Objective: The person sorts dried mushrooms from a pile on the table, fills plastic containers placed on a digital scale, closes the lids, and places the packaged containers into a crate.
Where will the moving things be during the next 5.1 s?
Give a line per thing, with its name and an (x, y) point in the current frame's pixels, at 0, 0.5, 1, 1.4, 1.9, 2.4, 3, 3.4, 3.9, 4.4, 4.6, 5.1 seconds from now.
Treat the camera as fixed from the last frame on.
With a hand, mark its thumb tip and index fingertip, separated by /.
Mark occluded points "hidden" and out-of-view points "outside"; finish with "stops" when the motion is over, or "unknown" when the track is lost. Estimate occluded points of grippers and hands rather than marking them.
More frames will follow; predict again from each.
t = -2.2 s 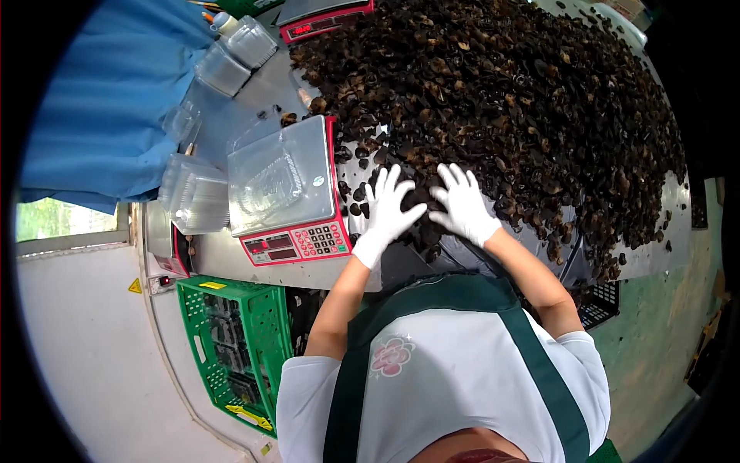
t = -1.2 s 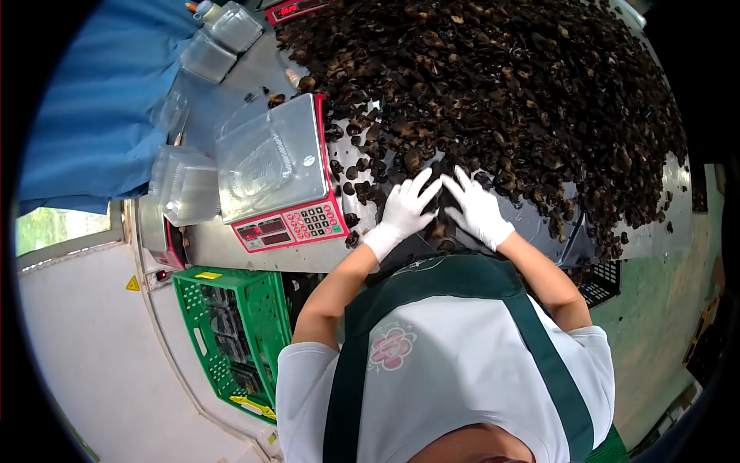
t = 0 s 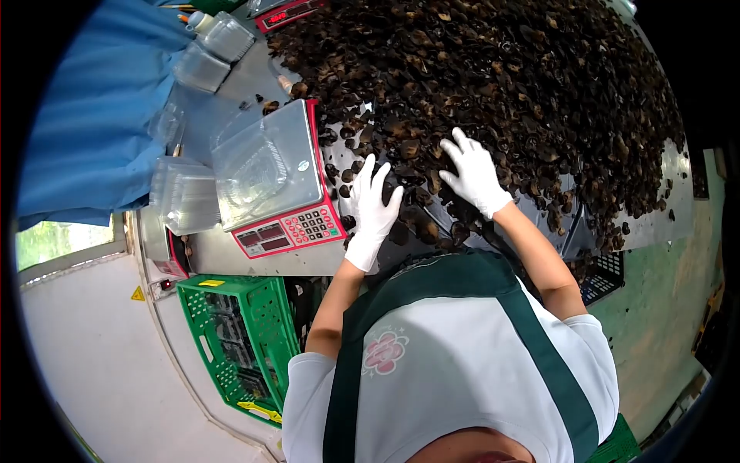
handful of dried mushrooms: hidden hidden hidden hidden (441, 220) (463, 209) (413, 195) (416, 182) (438, 185) (371, 170) (250, 170) (249, 171)
left hand: (400, 191)/(388, 165) (384, 161)/(361, 127) unknown
right hand: (448, 173)/(448, 146) (489, 186)/(491, 177) (487, 179)/(490, 167) (451, 230)/(456, 218) (474, 246)/(481, 198) (475, 213)/(476, 193) (465, 213)/(471, 183) (479, 183)/(477, 168) (459, 186)/(457, 172) (482, 188)/(480, 169) (482, 189)/(480, 173) (429, 140)/(431, 122)

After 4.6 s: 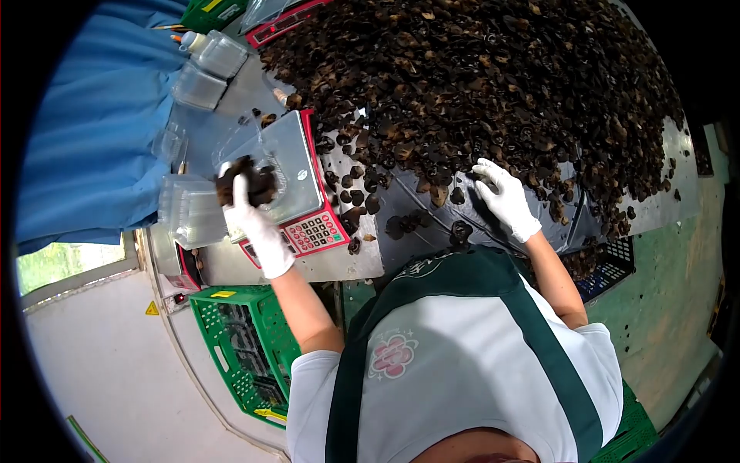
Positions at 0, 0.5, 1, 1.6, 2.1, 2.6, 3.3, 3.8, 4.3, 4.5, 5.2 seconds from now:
handful of dried mushrooms: hidden hidden hidden hidden hidden hidden hidden (432, 204) (469, 204) (450, 213) (347, 180)
left hand: (244, 175)/(236, 164) (261, 177)/(225, 167) (424, 218)/(411, 184) (463, 234)/(463, 183) (452, 220)/(458, 209) (353, 165)/(345, 158) (309, 166)/(286, 147) (435, 235)/(422, 192) (460, 228)/(460, 197) (441, 233)/(440, 212) (333, 168)/(337, 161)
right hand: (479, 184)/(476, 168) (422, 140)/(422, 122) (445, 218)/(441, 192) (477, 221)/(483, 186) (487, 229)/(493, 205) (458, 216)/(460, 182) (464, 173)/(464, 154) (456, 201)/(455, 184) (479, 201)/(480, 181) (479, 202)/(478, 184) (456, 244)/(450, 224)

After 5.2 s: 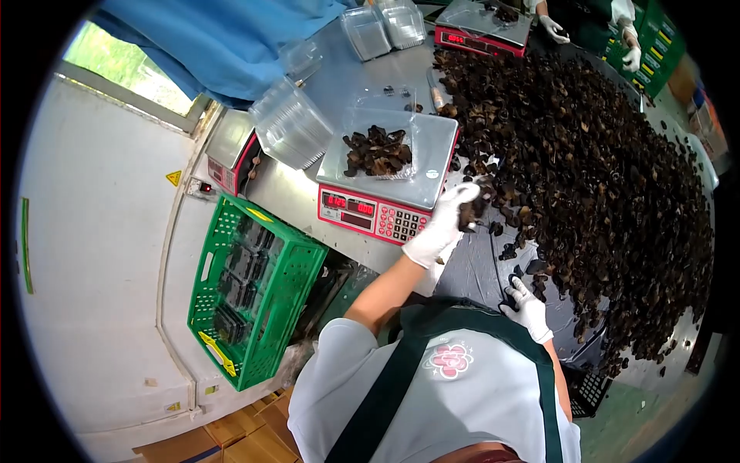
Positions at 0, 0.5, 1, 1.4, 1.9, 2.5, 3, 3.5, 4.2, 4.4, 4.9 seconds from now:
handful of dried mushrooms: (474, 206) (384, 147) hidden hidden hidden hidden hidden hidden hidden hidden hidden
dried mushroom piece: hidden hidden hidden hidden hidden (346, 129) (302, 135) (312, 121) hidden hidden hidden
left hand: (472, 189)/(476, 187) (381, 146)/(381, 126) (313, 117)/(329, 109) (314, 140)/(319, 132) (339, 157)/(340, 136) (350, 137)/(348, 121) (304, 137)/(295, 123) (315, 126)/(310, 110) (320, 118)/(321, 108) (330, 115)/(332, 109) (322, 103)/(335, 98)
right hand: (503, 309)/(509, 291) (506, 276)/(511, 263) (493, 233)/(496, 224) (443, 181)/(444, 165) (377, 137)/(379, 126) (471, 144)/(477, 133) (362, 100)/(371, 92) (483, 116)/(493, 101) (417, 154)/(423, 140) (461, 153)/(472, 136) (432, 114)/(441, 109)

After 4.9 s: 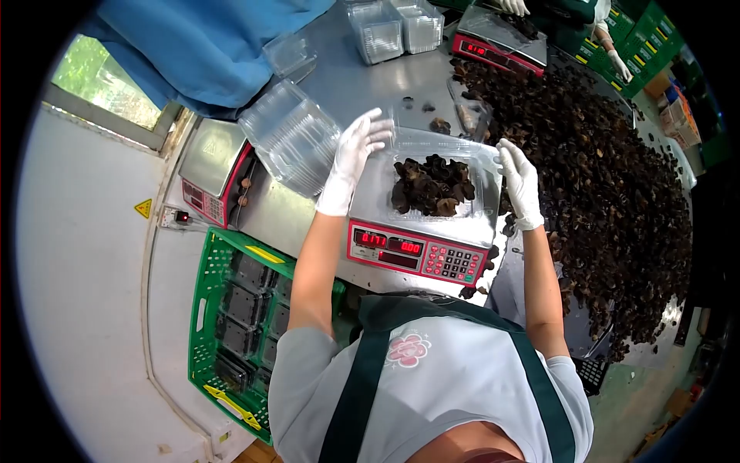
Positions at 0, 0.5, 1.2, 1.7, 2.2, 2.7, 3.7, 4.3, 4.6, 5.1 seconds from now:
clear plastic clamshell container: (436, 171) (435, 186) (444, 210) (408, 273) (385, 263) (281, 293) hidden hidden hidden hidden
clear plastic clamshell container: hidden hidden hidden hidden hidden hidden (312, 146) (373, 142) (426, 174) (427, 175)
left hand: (366, 123)/(375, 115) (394, 213)/(389, 199) (392, 224)/(383, 197) (359, 232)/(354, 223) (339, 293)/(343, 255) (261, 301)/(273, 304) (308, 163)/(300, 161) (397, 188)/(391, 184) (447, 231)/(438, 216) (548, 319)/(567, 286)
right hand: (502, 152)/(501, 143) (478, 209)/(482, 201) (483, 227)/(487, 221) (468, 236)/(468, 243) (419, 278)/(417, 262) (378, 308)/(375, 304) (457, 305)/(457, 300) (507, 327)/(505, 321) (546, 331)/(545, 326) (587, 310)/(603, 310)

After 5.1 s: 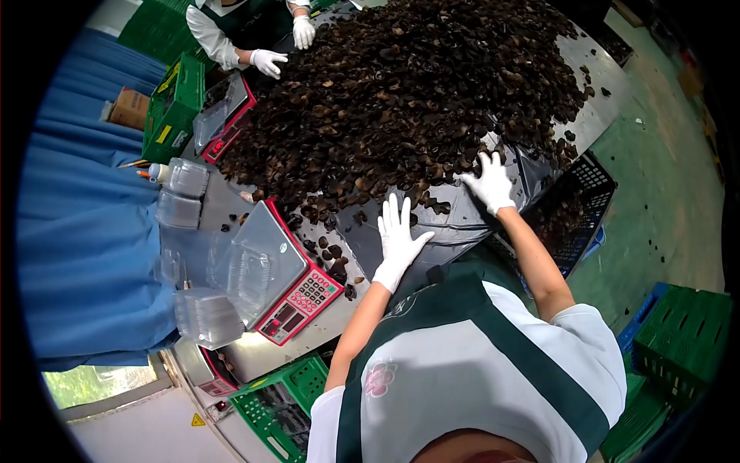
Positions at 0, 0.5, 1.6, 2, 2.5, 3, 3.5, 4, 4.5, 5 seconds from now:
handful of dried mushrooms: hidden hidden hidden hidden (413, 231) (430, 224) (437, 210) (329, 225) (247, 272) (250, 275)
left hand: (431, 235)/(405, 199) (411, 231)/(397, 205) (405, 227)/(387, 202) (392, 196)/(366, 172) (404, 260)/(391, 236) (427, 249)/(414, 205) (442, 226)/(443, 212) (340, 212)/(338, 207) (244, 262)/(236, 261) (349, 221)/(324, 204)
right hand: (464, 178)/(483, 155) (430, 215)/(421, 198) (412, 222)/(406, 203) (407, 174)/(404, 159) (443, 227)/(438, 215) (449, 231)/(436, 193) (449, 224)/(443, 187) (448, 232)/(442, 187) (418, 237)/(397, 212) (396, 174)/(394, 150)

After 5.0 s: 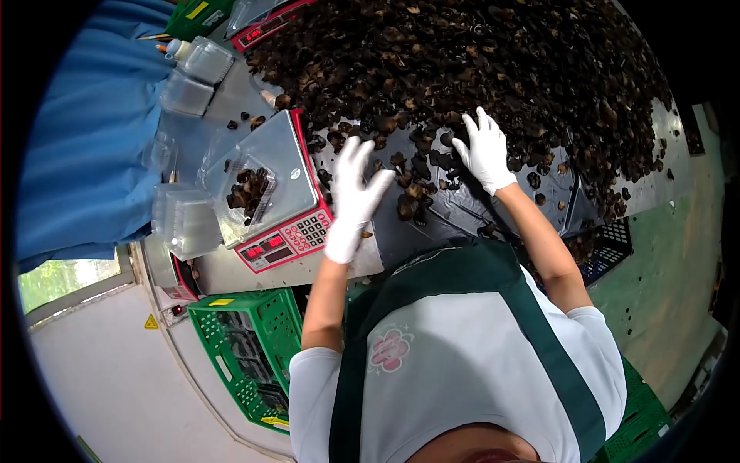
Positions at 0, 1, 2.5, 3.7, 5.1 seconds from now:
left hand: (386, 175)/(364, 144) (475, 207)/(476, 167) (335, 140)/(319, 125) (410, 140)/(397, 122) (386, 158)/(399, 154)
right hand: (456, 142)/(465, 116) (490, 209)/(497, 178) (465, 182)/(464, 170) (459, 149)/(458, 138) (412, 169)/(394, 155)

